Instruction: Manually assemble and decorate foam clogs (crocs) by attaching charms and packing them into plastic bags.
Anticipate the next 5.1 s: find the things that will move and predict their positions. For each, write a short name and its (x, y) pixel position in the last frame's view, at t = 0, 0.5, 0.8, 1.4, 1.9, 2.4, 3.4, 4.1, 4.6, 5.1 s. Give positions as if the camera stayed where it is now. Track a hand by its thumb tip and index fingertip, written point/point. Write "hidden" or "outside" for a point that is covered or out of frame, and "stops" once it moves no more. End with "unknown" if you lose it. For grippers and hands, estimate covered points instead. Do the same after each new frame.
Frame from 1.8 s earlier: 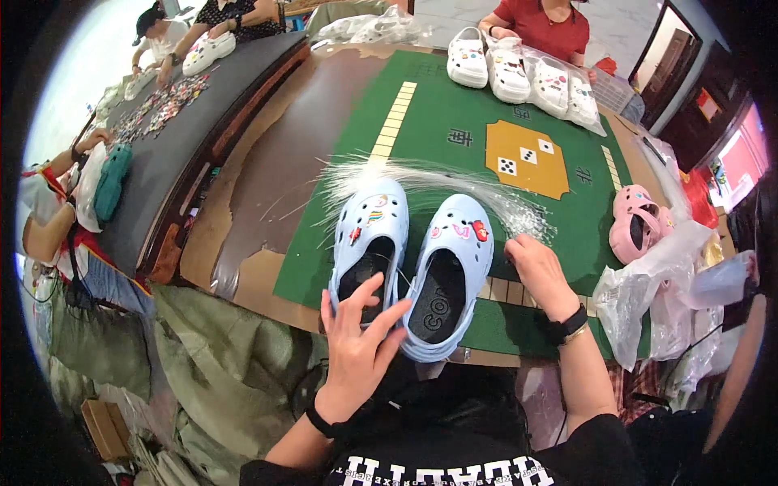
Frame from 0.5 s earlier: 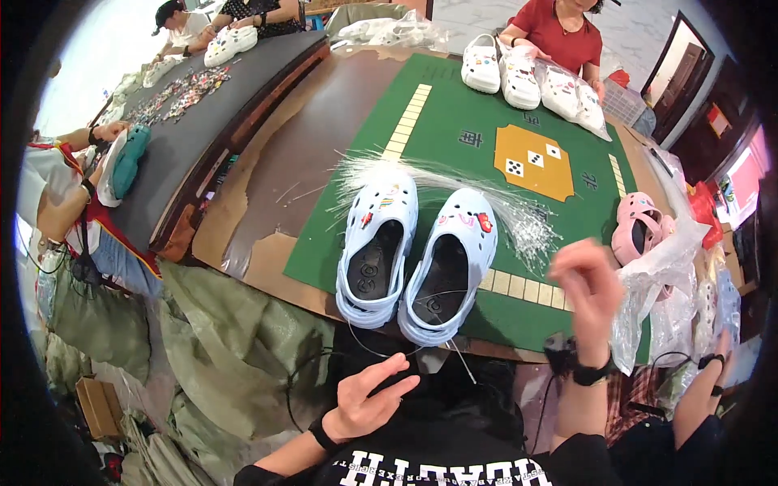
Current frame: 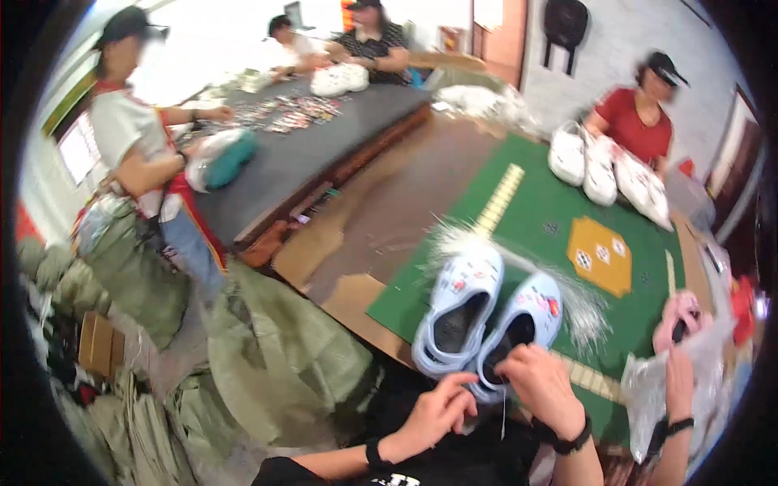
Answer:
light blue clog with rainbow charm: (459, 309) (459, 309) (459, 309) (459, 309) (459, 309) (459, 309) (455, 295) (473, 273) (449, 289) (455, 296)
thin clear plastic tie: (503, 408) (503, 395) (491, 376) (485, 393) (501, 351) hidden hidden hidden (511, 351) (538, 371)
left hand: (464, 397)/(471, 377) (474, 398)/(487, 365) (478, 397)/(490, 381) (483, 378)/(484, 368) (404, 366)/(408, 360) (411, 375)/(420, 367) (440, 358)/(448, 355) (424, 349)/(434, 340) (399, 345)/(394, 323) (424, 358)/(428, 340)
right hand: (509, 374)/(504, 370) (502, 369)/(494, 355) (507, 367)/(497, 352) (501, 369)/(493, 353) (567, 361)/(563, 344) (461, 356)/(457, 345) (460, 338)/(453, 333) (439, 332)/(441, 326) (531, 370)/(534, 366) (584, 377)/(576, 379)

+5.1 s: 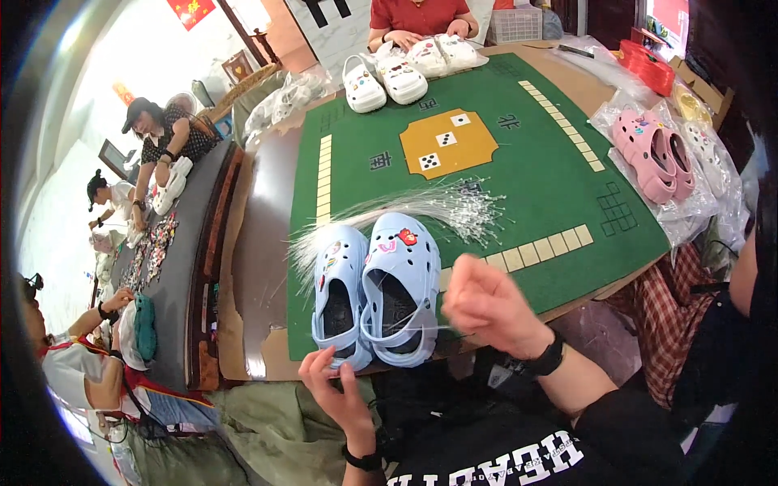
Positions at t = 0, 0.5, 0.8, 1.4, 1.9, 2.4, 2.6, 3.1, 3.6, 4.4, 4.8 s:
light blue clog with rainbow charm: (339, 293) (333, 293) (437, 331) (565, 129) stops
light blue clog with heart charm: (400, 287) (400, 276) (461, 227) (604, 110) (605, 126) stops
black clog with star charm: hidden hidden hidden hidden hidden hidden hidden (595, 331) (667, 341) (554, 285) (552, 289)
black clog with dolphin charm: hidden hidden hidden hidden hidden hidden hidden (625, 302) (695, 277) (559, 222) (558, 225)
left hand: (347, 365)/(334, 350) (340, 366)/(317, 348) (342, 372)/(345, 362) (388, 355)/(395, 346) (509, 406)/(513, 395) (481, 395)/(470, 403) (485, 384)/(474, 395) (464, 399)/(460, 403) (459, 389)/(451, 400) (398, 331)/(409, 343) (400, 336)/(411, 345)
right hand: (462, 297)/(461, 301) (365, 349)/(356, 336) (510, 269)/(501, 256) (610, 139)/(605, 130) (563, 371)/(545, 388) (569, 267)/(573, 248) (567, 258)/(569, 240) (633, 330)/(627, 324) (703, 387)/(711, 377) (620, 267)/(618, 263) (639, 267)/(620, 259)

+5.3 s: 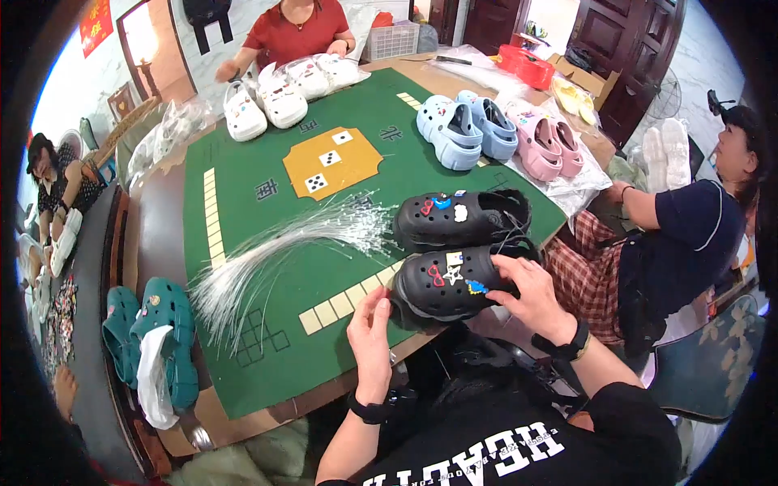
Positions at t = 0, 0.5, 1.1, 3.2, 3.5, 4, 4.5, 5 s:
black clog with star charm: (459, 282) (469, 295) (444, 287) (532, 237) (531, 247) (529, 248) (523, 244) (514, 267)
black clog with dolphin charm: (462, 219) (462, 219) (462, 219) (613, 258) (607, 261) (604, 261) (605, 261) (495, 202)
left hand: (378, 300)/(382, 290) (398, 322)/(386, 298) (379, 311)/(363, 287) (366, 316)/(364, 292) stops
right hand: (491, 295)/(494, 262) (501, 324)/(507, 309) (485, 298)/(482, 272) (586, 359)/(590, 340) (500, 295)/(501, 269) (504, 296)/(504, 268) (514, 285)/(517, 251) (542, 269)/(541, 238)

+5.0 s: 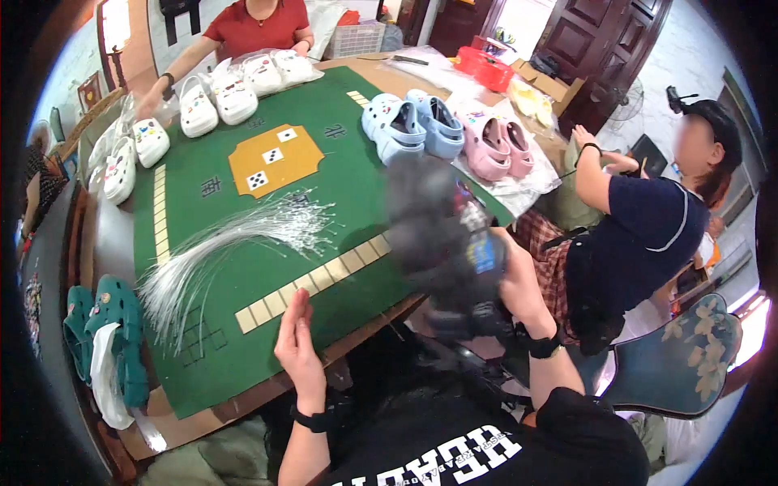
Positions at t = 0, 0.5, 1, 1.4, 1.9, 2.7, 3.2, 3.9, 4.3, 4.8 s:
black clog with star charm: (450, 267) (388, 285) (398, 292) (422, 291) (419, 292) (414, 292) (415, 293) (408, 280) (417, 188) (418, 192)
black clog with dolphin charm: (428, 200) (422, 225) (429, 232) (461, 232) (458, 233) (453, 233) (453, 233) (444, 219) (454, 167) (458, 173)
right hand: (480, 270)/(478, 237) (443, 287)/(440, 255) (461, 290)/(451, 269) (483, 295)/(479, 274) (481, 297)/(476, 275) (477, 296)/(473, 274) (477, 297)/(473, 275) (468, 278)/(465, 256) (453, 193)/(456, 176) (359, 326)/(353, 318)

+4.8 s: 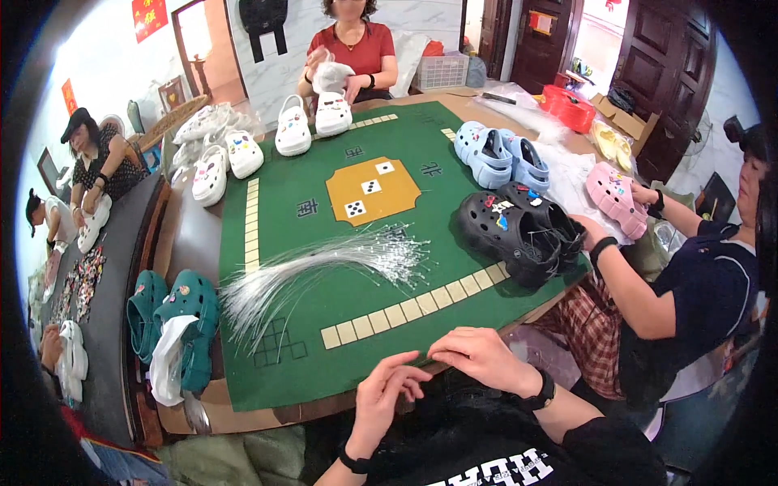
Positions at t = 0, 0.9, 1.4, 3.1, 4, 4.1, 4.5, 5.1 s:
black clog with star charm: (506, 236) (506, 236) (506, 236) (506, 236) (506, 236) (506, 236) (506, 236) (507, 220)
black clog with dolphin charm: (545, 217) (545, 217) (545, 217) (545, 217) (545, 217) (545, 217) (545, 217) (554, 200)
teal clog with pink charms: (146, 313) (146, 313) (146, 313) (145, 308) (154, 304) (163, 302) (302, 311) (306, 329)
teal clog with round charm: (190, 326) (190, 326) (190, 326) (190, 332) (202, 326) (212, 328) (376, 336) (379, 337)
left hand: (403, 371)/(415, 360) (380, 374)/(381, 365) (230, 372)/(230, 364) (164, 335)/(134, 318) (174, 349)/(167, 348) (182, 354)/(172, 355) (330, 363)/(300, 356) (317, 420)/(326, 417)
right hand: (440, 358)/(435, 350) (467, 262)/(471, 228) (487, 262)/(486, 240) (603, 232)/(591, 216) (471, 313)/(462, 314) (470, 312)/(460, 316) (567, 250)/(566, 248) (537, 237)/(551, 232)

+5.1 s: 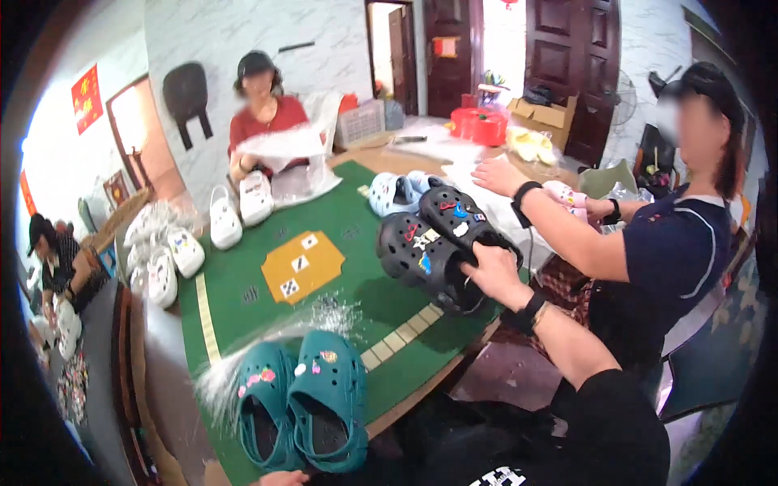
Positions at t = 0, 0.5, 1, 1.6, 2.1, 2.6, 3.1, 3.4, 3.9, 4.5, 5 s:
black clog with star charm: (427, 261) (397, 216) (406, 217) (409, 221) (467, 249) (453, 270) (465, 266) (465, 266) (465, 266) (465, 268) (433, 249)
black clog with dolphin charm: (468, 227) (465, 186) (473, 193) (469, 213) (406, 281) (397, 261) (386, 265) stops
left hand: (289, 479)/(297, 475) (339, 477)/(342, 474) (345, 482)/(349, 479) (343, 477)/(346, 472) (347, 476)/(351, 470) (355, 479)/(359, 473) (362, 471)/(367, 467) stops
right hand: (463, 268)/(477, 258) (441, 246)/(462, 228) (443, 249)/(465, 233) (444, 254)/(458, 248) (445, 273)/(434, 260) (426, 230)/(430, 228) (501, 339)/(499, 311) (494, 330)/(492, 304) (493, 327)/(491, 302) (452, 246)/(453, 235) (413, 244)/(381, 231)

